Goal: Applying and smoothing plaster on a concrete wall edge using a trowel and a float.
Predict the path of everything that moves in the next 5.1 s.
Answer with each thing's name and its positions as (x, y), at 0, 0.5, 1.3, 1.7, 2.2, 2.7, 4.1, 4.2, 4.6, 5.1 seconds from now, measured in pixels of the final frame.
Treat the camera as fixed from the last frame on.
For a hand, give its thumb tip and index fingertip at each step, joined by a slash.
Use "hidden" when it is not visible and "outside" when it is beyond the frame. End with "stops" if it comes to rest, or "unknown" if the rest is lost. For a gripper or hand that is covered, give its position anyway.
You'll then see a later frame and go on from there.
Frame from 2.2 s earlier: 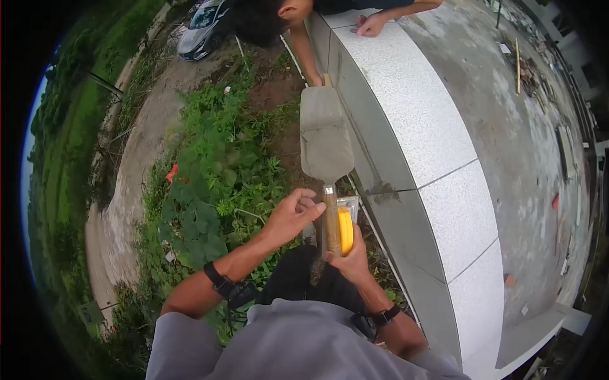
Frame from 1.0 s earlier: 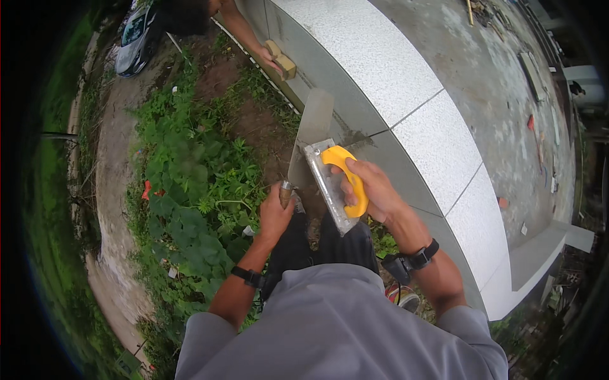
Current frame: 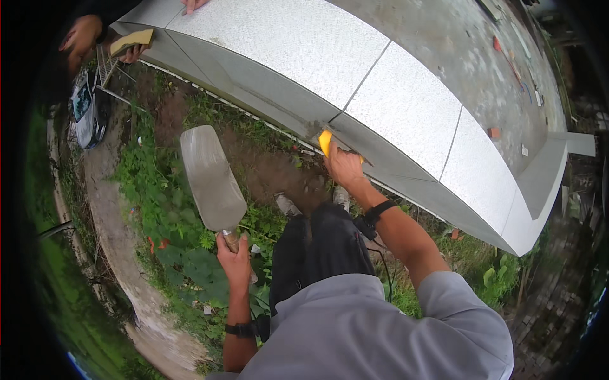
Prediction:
metal trowel with wooden handle: (218, 195) (227, 183) (270, 158) (236, 168) (252, 165) (241, 175) (261, 164) (261, 160) (263, 174) (268, 179)
float with yellow handle: (333, 148) (340, 147) (298, 215) (332, 176) (335, 170) (355, 151) (348, 136) (352, 136) (345, 168) (349, 184)
left hand: (242, 237)/(232, 231) (246, 228)/(231, 220) (268, 222)/(253, 210) (255, 220)/(243, 212) (263, 215)/(251, 206) (258, 223)/(244, 214) (265, 213)/(252, 205) (265, 213)/(251, 205) (266, 229)/(255, 217) (273, 249)/(267, 230)
right hand: (325, 158)/(335, 149) (331, 158)/(344, 150) (306, 185)/(293, 205) (326, 183)/(330, 188) (331, 180)/(331, 179) (341, 161)/(354, 156) (331, 144)/(345, 140) (334, 145)/(349, 140) (347, 181)/(343, 172) (355, 182)/(345, 183)

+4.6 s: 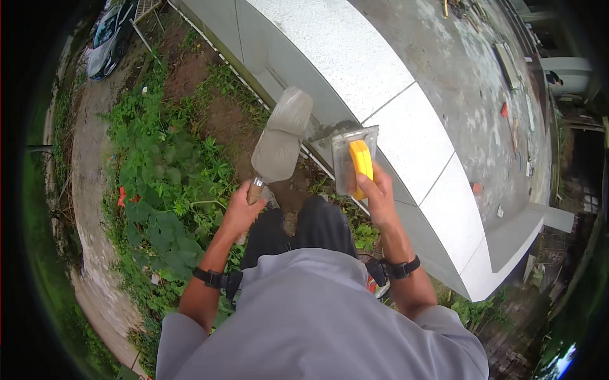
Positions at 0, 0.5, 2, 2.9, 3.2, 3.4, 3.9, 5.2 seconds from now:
metal trowel with wooden handle: (278, 150) (290, 153) (231, 177) (229, 167) (224, 166) (225, 165) (222, 168) (234, 146)
float with yellow handle: (357, 163) (360, 175) outside (281, 5) (295, 13) (298, 24) (310, 43) (356, 48)
left hand: (265, 198)/(257, 186) (274, 214)/(270, 197) (246, 224)/(237, 222) (244, 217)/(234, 210) (241, 214)/(232, 209) (239, 214)/(230, 208) (237, 217)/(229, 211) (242, 198)/(234, 186)
right hand: (357, 174)/(352, 167) (366, 174)/(355, 175) outside outside/(272, 5) (281, 5)/(285, 12) (284, 14)/(287, 23) (301, 31)/(304, 39) (341, 40)/(347, 49)

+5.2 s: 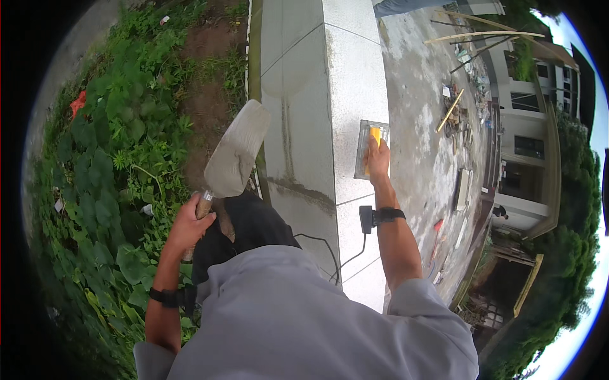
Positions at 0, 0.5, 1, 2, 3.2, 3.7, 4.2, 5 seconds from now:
metal trowel with wooden handle: (230, 163) (258, 183) (233, 179) (252, 176) (244, 180) (221, 153) (197, 174) (200, 164)
float with yellow handle: (373, 148) (293, 170) (350, 150) (342, 184) (361, 178) (364, 206) (343, 205) (342, 102)
left hand: (214, 215)/(208, 198) (234, 223)/(229, 208) (211, 228)/(207, 216) (228, 221)/(223, 211) (220, 225)/(215, 214) (208, 210)/(204, 198) (186, 228)/(180, 215) (192, 222)/(187, 210)
right hand: (367, 135)/(365, 144) (291, 186)/(298, 180) (349, 139)/(348, 148) (339, 192)/(339, 190) (358, 171)/(358, 177) (360, 198)/(359, 200) (329, 216)/(341, 202) (337, 105)/(345, 97)

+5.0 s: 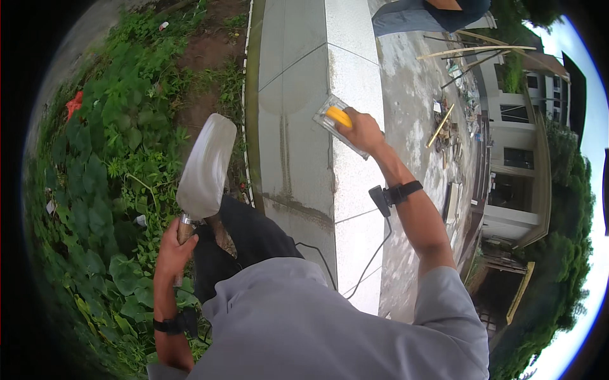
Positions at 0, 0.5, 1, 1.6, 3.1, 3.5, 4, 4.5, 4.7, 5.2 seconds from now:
metal trowel with wooden handle: (203, 180) (187, 186) (198, 186) (217, 216) (240, 248) (249, 257) (246, 276) (253, 284) (255, 286) (245, 289)
float with yellow handle: (343, 123) (334, 139) (350, 217) (326, 232) (358, 183) (349, 252) (348, 261) (342, 269) (361, 259) (332, 253)
left hand: (195, 239)/(189, 226) (191, 239)/(184, 226) (193, 241)/(188, 226) (213, 266)/(207, 251) (242, 298)/(234, 285) (247, 303)/(239, 290) (246, 317)/(238, 306) (248, 323)/(241, 312) (248, 325)/(242, 315) (246, 328)/(238, 315)
right hand: (338, 127)/(345, 119) (322, 140)/(331, 135) (343, 219)/(350, 210) (318, 238)/(325, 230) (349, 186)/(358, 182) (346, 249)/(344, 249) (345, 256)/(343, 256) (339, 268)/(340, 267) (358, 253)/(356, 256) (320, 259)/(329, 254)

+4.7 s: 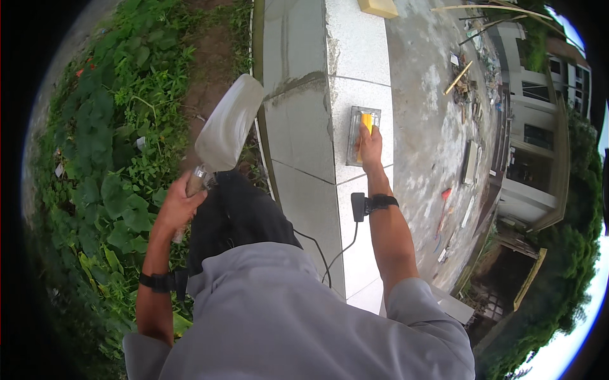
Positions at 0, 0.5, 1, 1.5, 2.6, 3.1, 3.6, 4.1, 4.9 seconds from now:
metal trowel with wooden handle: (224, 136) (212, 141) (209, 150) (215, 157) (224, 179) (222, 190) (202, 218) (222, 211) (217, 212)
float with yellow handle: (364, 135) (328, 124) (342, 161) (347, 168) (355, 176) (351, 172) (358, 195) (333, 180) (347, 201)
left hand: (205, 193)/(202, 181) (204, 199)/(200, 184) (202, 206)/(198, 194) (211, 214)/(206, 201) (224, 234)/(218, 222) (221, 244)/(214, 230) (217, 270)/(209, 259) (233, 263)/(225, 253) (229, 266)/(221, 255)
right hand: (359, 125)/(358, 132) (313, 127)/(325, 128) (327, 169)/(338, 166) (333, 179)/(344, 174) (355, 166)/(352, 169) (346, 166)/(348, 170) (354, 192)/(356, 191) (319, 183)/(329, 180) (335, 210)/(342, 200)

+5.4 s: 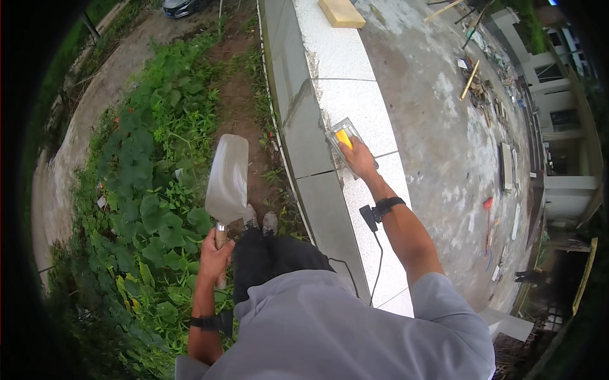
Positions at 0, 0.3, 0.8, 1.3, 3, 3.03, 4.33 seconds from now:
metal trowel with wooden handle: (227, 190) (225, 189) (227, 179) (272, 173) (262, 165) (268, 169) (294, 184)
float with yellow handle: (348, 145) (352, 131) (315, 148) (308, 154) (323, 174) (325, 174) (305, 243)
left hand: (233, 242)/(227, 234) (232, 239)/(226, 231) (231, 230)/(226, 221) (264, 227)/(263, 214) (246, 218)/(246, 208) (249, 221)/(249, 211) (305, 242)/(306, 227)
right hand: (342, 143)/(350, 143) (342, 122)/(348, 130) (301, 146)/(312, 148) (331, 140)/(316, 153) (333, 173)/(320, 166) (339, 173)/(322, 167) unknown

